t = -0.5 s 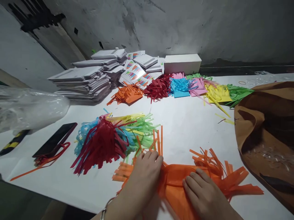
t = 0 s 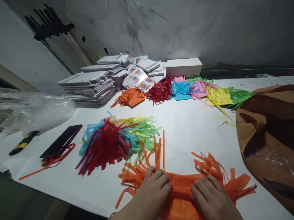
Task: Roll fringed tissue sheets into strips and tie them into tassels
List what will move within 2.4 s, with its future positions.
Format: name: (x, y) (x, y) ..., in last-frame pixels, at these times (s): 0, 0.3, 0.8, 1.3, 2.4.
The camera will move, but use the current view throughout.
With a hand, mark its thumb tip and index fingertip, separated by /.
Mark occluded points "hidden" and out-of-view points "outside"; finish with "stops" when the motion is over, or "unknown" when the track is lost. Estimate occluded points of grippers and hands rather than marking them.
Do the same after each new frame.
left hand: (172, 187)/(170, 191) (166, 172)/(164, 180) (171, 180)/(173, 182) (166, 179)/(169, 184) (170, 181)/(170, 187)
right hand: (198, 193)/(190, 191) (198, 175)/(198, 185) (187, 184)/(186, 194) (202, 182)/(196, 187) (196, 185)/(189, 193)

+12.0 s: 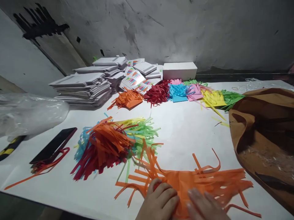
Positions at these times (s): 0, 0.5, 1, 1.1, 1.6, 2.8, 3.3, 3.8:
orange fringed tissue sheet: (183, 189) (176, 191) (179, 186) (179, 184) (177, 183) (175, 190) (176, 195) (180, 195)
left hand: (176, 201)/(179, 202) (150, 200)/(161, 187) (165, 179)/(164, 188) (165, 174)/(164, 183) (167, 174)/(169, 176) (160, 183)/(163, 188) (166, 195)/(168, 202) (163, 187)/(165, 193)

